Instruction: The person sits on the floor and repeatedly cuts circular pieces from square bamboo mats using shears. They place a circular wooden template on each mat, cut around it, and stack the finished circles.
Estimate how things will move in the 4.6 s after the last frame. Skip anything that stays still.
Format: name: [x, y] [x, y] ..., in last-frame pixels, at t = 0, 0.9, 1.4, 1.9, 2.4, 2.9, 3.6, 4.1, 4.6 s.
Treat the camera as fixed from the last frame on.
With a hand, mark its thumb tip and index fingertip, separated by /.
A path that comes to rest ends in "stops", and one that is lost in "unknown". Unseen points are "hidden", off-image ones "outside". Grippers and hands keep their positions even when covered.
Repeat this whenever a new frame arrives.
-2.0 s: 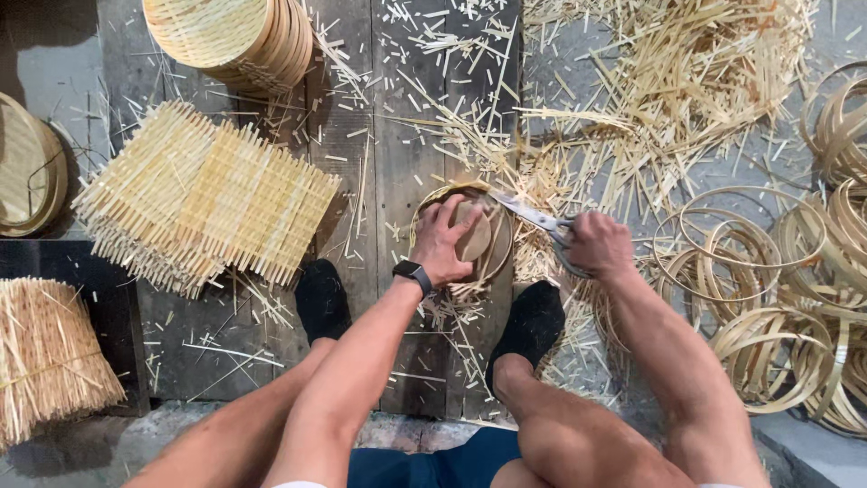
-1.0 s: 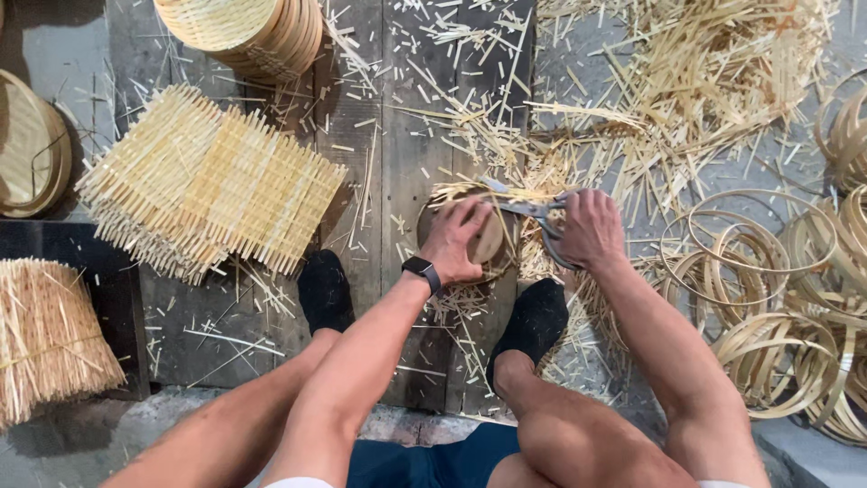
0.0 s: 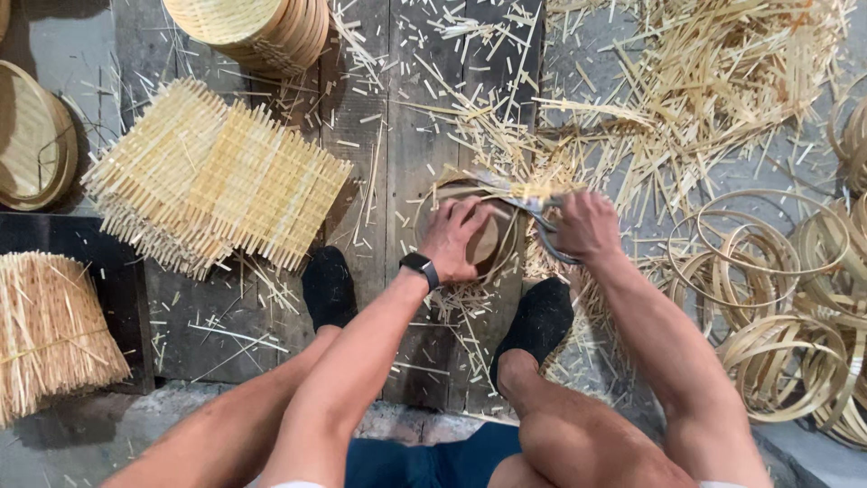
large metal shears: [534, 206] [566, 208] [589, 211] [629, 180] stops
round wooden template with knob: [473, 230] [472, 231] [479, 234] [487, 245] [483, 242] [485, 231] [513, 231] [589, 239] [591, 249]
round woven bamboo tray: [470, 230] [470, 234] [478, 234] [488, 245] [484, 243] [486, 234] [503, 216] [451, 221] [440, 144]
left hand: [475, 270]/[486, 204] [487, 263]/[494, 206] [489, 259]/[496, 209] [508, 196]/[498, 191] [441, 216]/[436, 212] [444, 240]/[452, 238] [477, 234]/[474, 210] [411, 187]/[401, 188] [424, 207]/[437, 189]
right hand: [553, 219]/[575, 210] [568, 232]/[601, 211] [587, 229]/[609, 235] [529, 236]/[532, 237] [526, 255]/[524, 254] [528, 257]/[522, 255] [491, 253]/[532, 212] [618, 262]/[603, 221] [624, 273]/[608, 241]

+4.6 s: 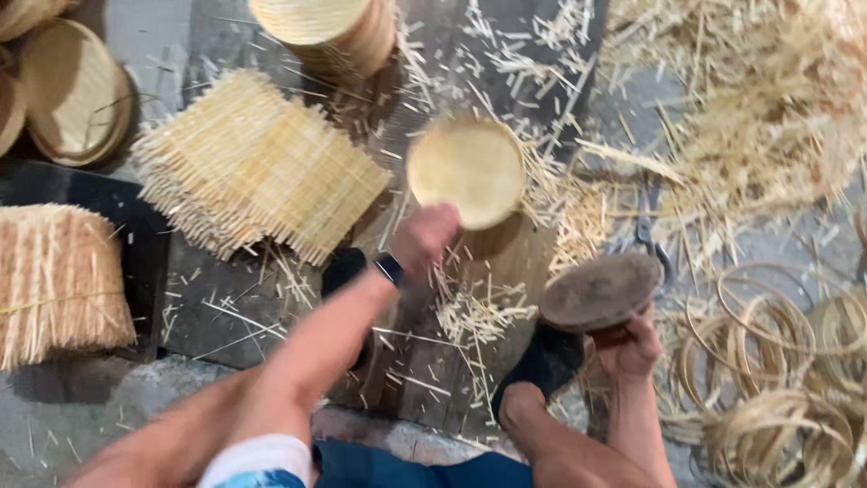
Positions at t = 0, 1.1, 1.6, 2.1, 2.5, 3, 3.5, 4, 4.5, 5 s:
round wooden template with knob: [600, 291] [517, 246] [513, 240] hidden hidden hidden hidden hidden hidden hidden
round woven bamboo tray: [466, 171] outside stops
woven bamboo mat: [309, 180] [284, 173] [320, 147] [499, 236] [489, 230] [498, 231] stops
thin bamboo hoop: [786, 312] [786, 312] [786, 312] [786, 312] [799, 314] [816, 317] [610, 356] [484, 313] [480, 242] [490, 234]
left hand: [442, 229]/[457, 213] [363, 149]/[346, 91] [360, 197]/[359, 171] [458, 270]/[449, 235] [434, 231]/[433, 223] [411, 202]/[384, 185] [513, 189]/[535, 204] [437, 183]/[429, 214] [439, 210]/[439, 194] [444, 213]/[438, 203]
right hand: [631, 320]/[618, 286] [549, 256]/[538, 247] [551, 268]/[540, 270] [540, 253]/[548, 248] [538, 246]/[552, 239] [764, 329]/[780, 320] [645, 355]/[647, 355] [599, 224]/[581, 264] [543, 235]/[553, 227] [550, 235]/[556, 230]

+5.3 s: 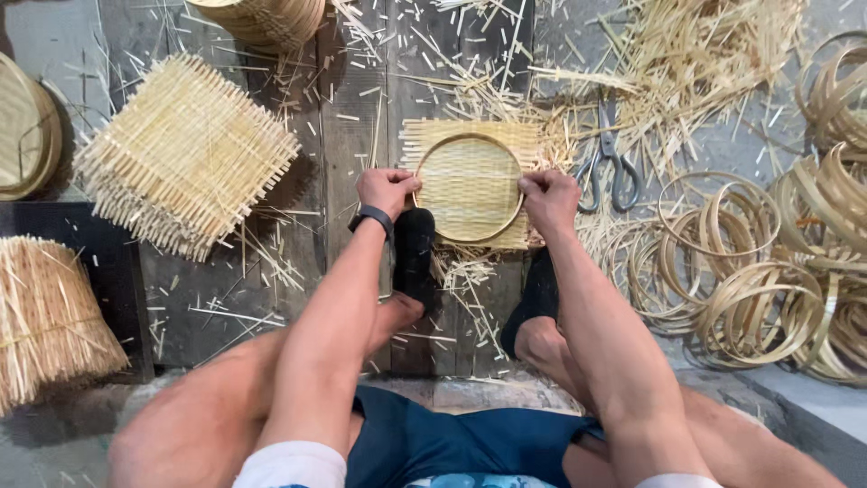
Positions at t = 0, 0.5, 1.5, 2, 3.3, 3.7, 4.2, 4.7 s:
large metal shears: [607, 146] [607, 146] [607, 146] [607, 146] [607, 146] [607, 146] [588, 167] [543, 204]
round wooden template with knob: hidden hidden hidden hidden hidden [509, 179] [451, 204] [457, 203]
woven bamboo mat: [470, 184] [470, 184] [470, 184] [495, 173] [476, 197] [513, 166] [452, 201] [456, 202]
thin bamboo hoop: [469, 187] [473, 185] [471, 181] [502, 187] [485, 202] [528, 181] [463, 204] [464, 198]
left hand: [416, 182]/[408, 177] [417, 184]/[407, 191] [418, 169]/[411, 164] [478, 136]/[480, 131] [473, 123]/[464, 137] [490, 188]/[474, 174] [480, 232]/[440, 182] [481, 236]/[479, 174]
right hand: [522, 181]/[527, 177] [524, 185]/[529, 195] [520, 171]/[527, 168] [450, 242]/[467, 189] [565, 163]/[555, 154] [765, 206]/[762, 216] [574, 212]/[593, 199] [541, 228]/[567, 207]

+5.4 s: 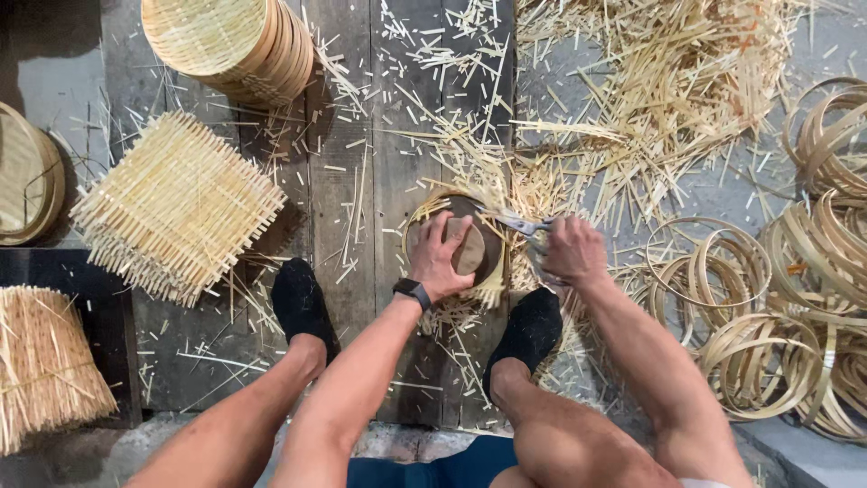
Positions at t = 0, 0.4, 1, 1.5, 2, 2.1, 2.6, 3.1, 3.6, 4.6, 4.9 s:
large metal shears: [528, 229] [520, 227] [534, 229] [522, 224] [513, 223] [523, 227] [530, 230] [524, 229] [505, 226] [617, 203] [617, 203]
round wooden template with knob: [455, 243] [452, 245] [457, 248] [455, 245] [454, 246] [450, 248] [449, 246] [449, 247] [452, 252] [471, 267] [468, 261]
woven bamboo mat: [457, 243] [453, 247] [457, 248] [452, 246] [454, 246] [450, 248] [449, 246] [449, 247] [452, 252] [471, 267] [468, 261]
thin bamboo hoop: [455, 243] [452, 245] [457, 247] [455, 245] [454, 246] [450, 248] [449, 246] [449, 247] [452, 251] [472, 267] [468, 261]
left hand: [472, 274]/[471, 216] [461, 282]/[474, 218] [464, 280]/[472, 218] [477, 270]/[466, 211] [472, 269]/[457, 211] [467, 273]/[460, 216] [478, 272]/[454, 213] [476, 276]/[471, 218] [458, 295]/[486, 243] [475, 212]/[468, 208] [435, 239]/[429, 236]
right hand: [538, 240]/[562, 233] [540, 236]/[555, 225] [545, 241]/[566, 228] [534, 245]/[558, 223] [533, 239]/[552, 224] [540, 237]/[557, 229] [548, 235]/[559, 229] [533, 239]/[556, 226] [526, 246]/[548, 222] [509, 253]/[517, 258] [511, 263]/[513, 264]

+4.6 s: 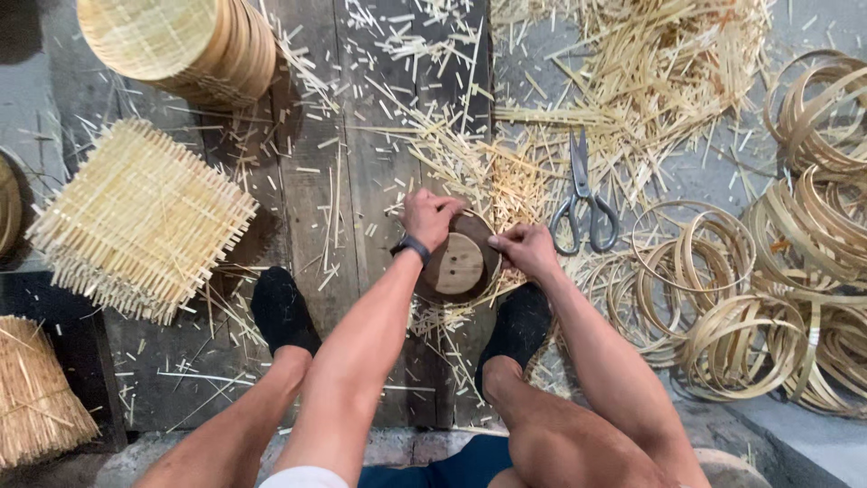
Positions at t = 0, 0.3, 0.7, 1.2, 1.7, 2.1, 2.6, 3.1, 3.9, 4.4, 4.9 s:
round wooden template with knob: [454, 256] [450, 249] [461, 232] [451, 218] [476, 226] [527, 253] [556, 231] [562, 235] [486, 211] [478, 210] [440, 206]
woven bamboo mat: [454, 256] [450, 250] [462, 237] [452, 226] [472, 226] [429, 231] [437, 183] outside outside stops
woven bamboo mat: [142, 216] [142, 216] [142, 216] [142, 216] [142, 216] [142, 216] [142, 216] [142, 216] [142, 216] [109, 199] [63, 211]
thin bamboo hoop: [454, 256] [450, 250] [462, 237] [452, 226] [472, 226] [429, 231] [437, 183] outside outside stops
left hand: [453, 199]/[446, 195] [415, 230]/[409, 226] [417, 235]/[424, 235] [426, 249]/[415, 244] [445, 222]/[442, 201] [389, 185]/[392, 210] [446, 242]/[455, 221] [166, 22]/outside [292, 147]/[246, 104] [230, 217]/[204, 199] [176, 201]/[182, 210]
right hand: [492, 239]/[500, 243] [494, 250]/[496, 249] [505, 247]/[500, 250] [489, 244]/[488, 252] [468, 250]/[487, 222] [564, 266]/[540, 234] [586, 246]/[567, 226] [596, 247]/[573, 220] [515, 214]/[502, 202] [520, 222]/[510, 222] [513, 224]/[503, 220]

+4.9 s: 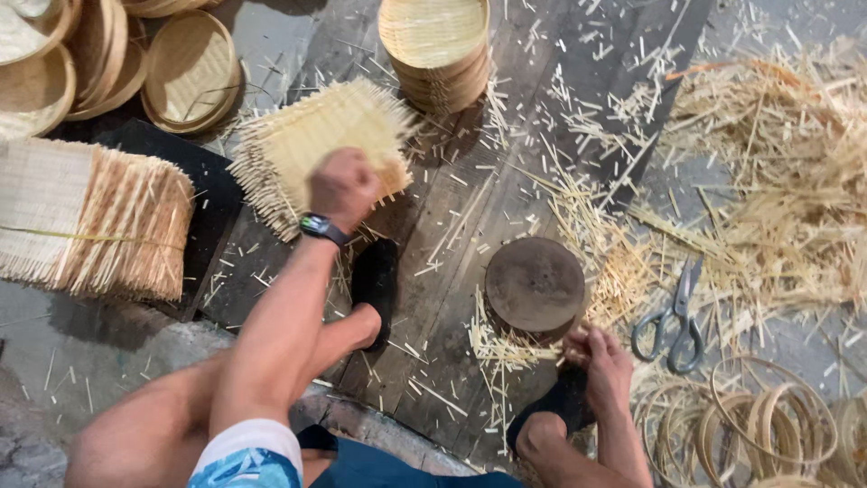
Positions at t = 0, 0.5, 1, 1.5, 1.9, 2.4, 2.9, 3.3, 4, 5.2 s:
woven bamboo mat: [335, 146] [531, 290] [532, 292] [532, 290] [535, 285] stops
thin bamboo hoop: hidden [765, 418] [765, 418] [765, 418] [765, 418] [780, 440] [694, 398] [589, 347] [552, 295] [535, 291]
left hand: [370, 175]/[369, 183] [510, 357]/[519, 339] [479, 272]/[462, 250] [492, 284]/[465, 268] [500, 334]/[497, 334] [506, 341]/[504, 346] [625, 351]/[634, 347] [554, 265]/[559, 290] [501, 238]/[494, 260] [492, 273]/[487, 264]
right hand: [595, 330]/[583, 322] [574, 319]/[584, 312] [570, 323]/[579, 322] [571, 320]/[582, 322] [571, 319]/[579, 322] [748, 437]/[773, 437] [699, 433]/[705, 427] [701, 322]/[684, 332] [641, 288]/[633, 321] [588, 306]/[593, 302]

